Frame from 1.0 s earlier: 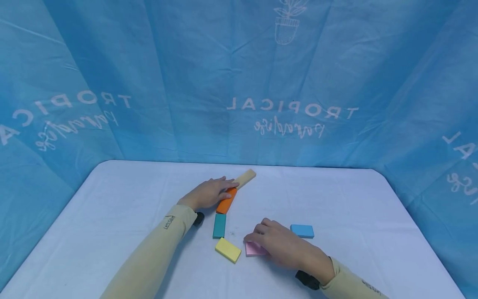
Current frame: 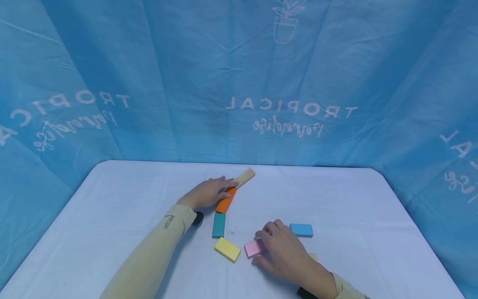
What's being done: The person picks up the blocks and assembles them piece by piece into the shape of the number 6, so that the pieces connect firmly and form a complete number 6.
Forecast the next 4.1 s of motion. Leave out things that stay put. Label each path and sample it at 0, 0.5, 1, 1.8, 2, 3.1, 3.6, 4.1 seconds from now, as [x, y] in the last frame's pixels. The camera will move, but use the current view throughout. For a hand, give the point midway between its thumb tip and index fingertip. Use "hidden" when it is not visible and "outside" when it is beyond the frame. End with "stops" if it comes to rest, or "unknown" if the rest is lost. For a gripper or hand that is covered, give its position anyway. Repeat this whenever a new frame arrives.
right hand: [250, 248] [249, 250] [248, 252] [244, 253] [244, 252] [271, 231] stops

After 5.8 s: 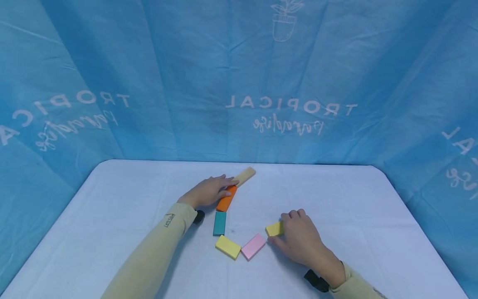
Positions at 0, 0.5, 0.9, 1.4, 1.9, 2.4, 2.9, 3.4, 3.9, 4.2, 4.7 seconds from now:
yellow block: [277, 229] [276, 227] [274, 227] [272, 226] stops
right hand: [270, 228] [269, 225] [267, 225] [264, 225] [260, 225] [259, 226] [260, 227] [261, 227] [277, 219] [285, 222] [292, 223]

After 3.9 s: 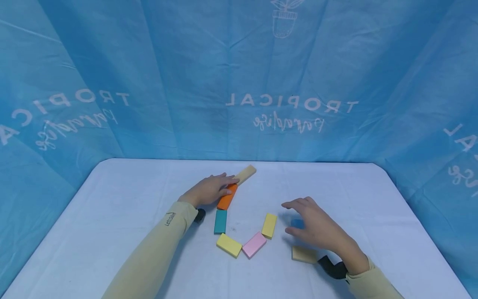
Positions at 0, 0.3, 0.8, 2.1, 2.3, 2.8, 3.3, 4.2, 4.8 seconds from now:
light blue block: [300, 224] [300, 224] [300, 224] [301, 225] [300, 224] [299, 218] [296, 213] [287, 206] [278, 203]
right hand: [278, 218] [286, 220] [293, 221] [291, 224] [291, 223] [291, 218] [289, 211] [280, 205] [273, 203]

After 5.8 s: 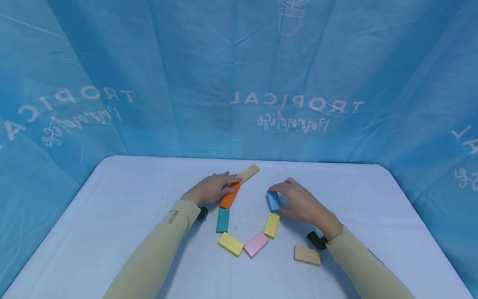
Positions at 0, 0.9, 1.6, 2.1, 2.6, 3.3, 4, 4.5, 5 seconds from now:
right hand: [267, 201] [263, 204] [261, 203] [262, 202] [262, 204] [275, 211] [287, 247] [292, 256] [300, 258]

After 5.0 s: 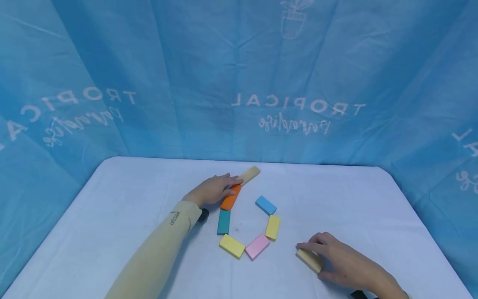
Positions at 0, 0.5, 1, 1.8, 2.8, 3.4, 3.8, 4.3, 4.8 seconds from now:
natural wood block: [309, 260] [310, 261] [304, 251] [279, 228] [253, 214] [243, 209] [241, 210] [238, 213] [241, 214]
right hand: [301, 261] [300, 262] [294, 251] [271, 230] [247, 215] [238, 211] stops

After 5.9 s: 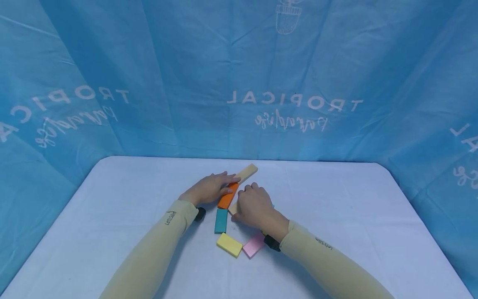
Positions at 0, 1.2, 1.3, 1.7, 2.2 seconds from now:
right hand: [232, 210] [256, 202] stops

